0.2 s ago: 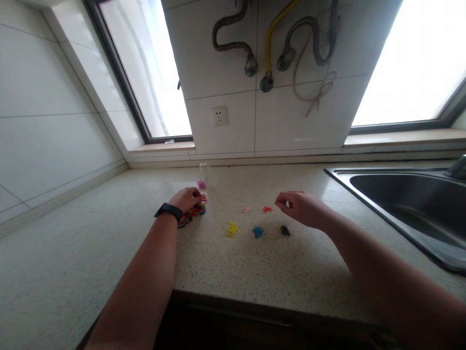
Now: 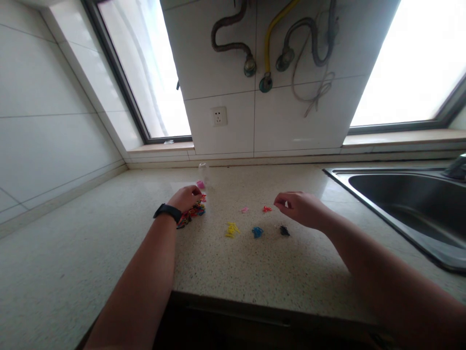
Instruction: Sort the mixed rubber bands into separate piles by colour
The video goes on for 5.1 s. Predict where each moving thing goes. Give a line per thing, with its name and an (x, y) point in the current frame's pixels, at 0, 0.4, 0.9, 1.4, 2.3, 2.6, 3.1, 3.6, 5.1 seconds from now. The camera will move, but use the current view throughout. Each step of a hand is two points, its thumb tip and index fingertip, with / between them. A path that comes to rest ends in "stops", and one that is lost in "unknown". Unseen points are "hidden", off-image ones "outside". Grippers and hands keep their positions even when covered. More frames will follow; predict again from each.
red rubber band: (202, 195) (212, 192) (250, 206) (259, 214) (260, 213) (261, 213) (263, 213) (270, 196) (269, 211)
left hand: (202, 196)/(201, 197) (210, 193)/(209, 194) (246, 209)/(245, 208) (255, 216)/(253, 215) (256, 217)/(255, 217) (258, 218)/(258, 218) (257, 215)/(255, 215) (259, 197)/(257, 197) (266, 210)/(262, 212)
right hand: (279, 205)/(277, 207) (278, 206)/(276, 208) (267, 214)/(264, 210) (262, 218)/(263, 217) (261, 217)/(261, 216) (262, 216)/(262, 216) (265, 212)/(265, 212) (268, 199)/(270, 201) (278, 194)/(279, 195)

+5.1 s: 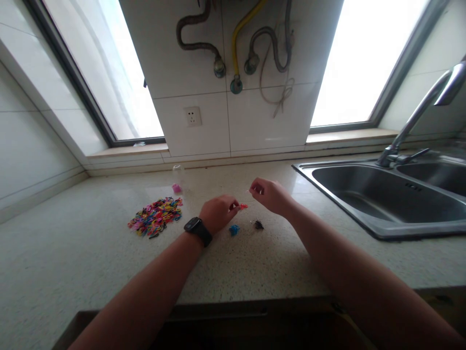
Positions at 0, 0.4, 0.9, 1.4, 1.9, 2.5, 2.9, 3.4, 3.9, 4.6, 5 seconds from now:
pink rubber band: hidden hidden hidden (243, 194) (240, 202) (228, 209) (220, 210) hidden hidden hidden hidden
left hand: (241, 207)/(238, 209) (243, 213)/(238, 214) (236, 207)/(229, 210) (203, 196)/(203, 200) (201, 194)/(201, 199) (199, 192)/(198, 199) (201, 193)/(200, 199) (199, 193)/(198, 200) (173, 185)/(173, 192) (181, 202)/(179, 202) (179, 198)/(179, 199)
right hand: (251, 191)/(253, 192) (250, 193)/(251, 194) (246, 194)/(248, 197) (243, 191)/(244, 195) (242, 199)/(243, 200) (231, 209)/(232, 208) (222, 209)/(225, 210) (230, 203)/(232, 205) (261, 188)/(259, 189) stops

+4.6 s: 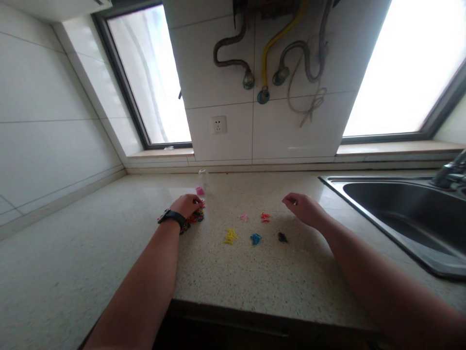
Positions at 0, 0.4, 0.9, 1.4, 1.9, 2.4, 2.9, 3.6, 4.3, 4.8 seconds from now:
red rubber band: hidden hidden (209, 193) (230, 189) (266, 206) (269, 209) (271, 206) (273, 212) (269, 217) hidden
left hand: (204, 204)/(201, 204) (203, 200)/(202, 202) (206, 194)/(206, 196) (228, 192)/(227, 193) (260, 206)/(259, 209) (265, 209)/(263, 211) (267, 207)/(265, 209) (270, 213)/(270, 214) (267, 218)/(265, 218) (223, 195)/(224, 197)

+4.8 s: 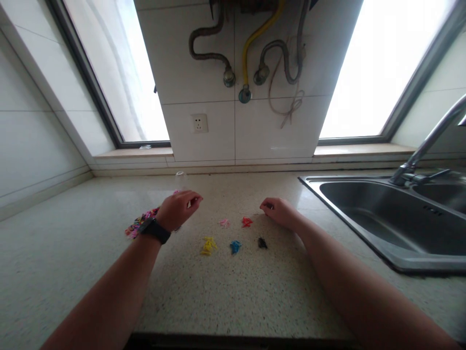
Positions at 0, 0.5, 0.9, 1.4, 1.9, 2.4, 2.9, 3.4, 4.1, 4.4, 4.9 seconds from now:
pink rubber band: hidden hidden hidden hidden hidden (177, 209) (243, 202) (240, 212) (225, 221) (224, 222) hidden
left hand: (201, 201)/(202, 202) (180, 195)/(181, 197) (176, 194)/(177, 195) (176, 194)/(177, 195) (176, 194)/(178, 196) (174, 194)/(175, 194) (178, 195)/(178, 196) (182, 196)/(182, 196) (182, 195)/(182, 196) (181, 196)/(182, 197) (177, 199)/(178, 201)
right hand: (263, 207)/(261, 209) (259, 207)/(257, 208) (213, 210)/(212, 209) (181, 214)/(183, 210) (180, 211)/(184, 210) (180, 207)/(179, 209) (245, 198)/(247, 200) (243, 211)/(243, 212) (228, 221)/(228, 222) (230, 220)/(228, 221) (258, 203)/(255, 202)

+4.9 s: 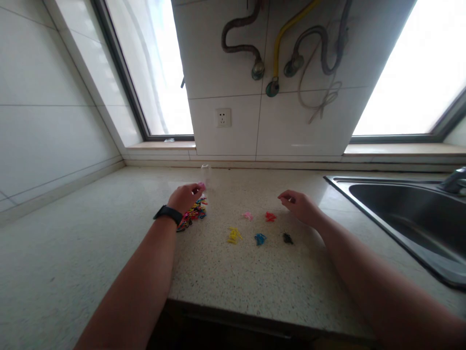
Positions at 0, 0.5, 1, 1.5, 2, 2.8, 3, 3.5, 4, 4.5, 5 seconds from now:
yellow rubber band: hidden hidden hidden (207, 190) (230, 189) (239, 220) (233, 226) (232, 229) hidden hidden hidden
left hand: (204, 190)/(203, 192) (204, 201)/(203, 200) (205, 200)/(203, 201) (209, 191)/(207, 192) (230, 194)/(229, 192) (237, 221)/(238, 217) (231, 226)/(235, 225) (230, 227)/(233, 227) (207, 179)/(213, 187) (191, 175)/(201, 185) (191, 175)/(201, 185)
right hand: (283, 200)/(279, 199) (281, 201)/(277, 200) (279, 203)/(276, 203) (278, 204)/(275, 205) (277, 206)/(274, 207) (277, 206)/(274, 207) (277, 207)/(274, 207) (276, 207)/(274, 208) (274, 208)/(271, 208) (249, 208)/(244, 206) unknown

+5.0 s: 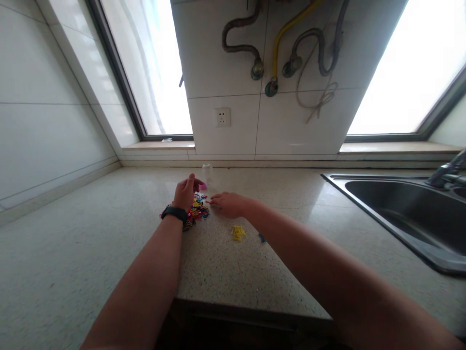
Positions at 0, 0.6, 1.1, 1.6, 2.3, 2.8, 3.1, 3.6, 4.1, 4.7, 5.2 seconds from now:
red rubber band: hidden (216, 203) (272, 199) (278, 201) (277, 201) (278, 201) (278, 201) (276, 205) (276, 212) hidden hidden
left hand: (194, 174)/(203, 185) (197, 176)/(205, 186) (203, 179)/(209, 189) (209, 183)/(212, 193) (212, 185)/(215, 195) (213, 186)/(215, 197) (213, 185)/(215, 197) (213, 186)/(215, 197) (214, 187)/(216, 197) (214, 187)/(215, 197) (204, 179)/(205, 185)

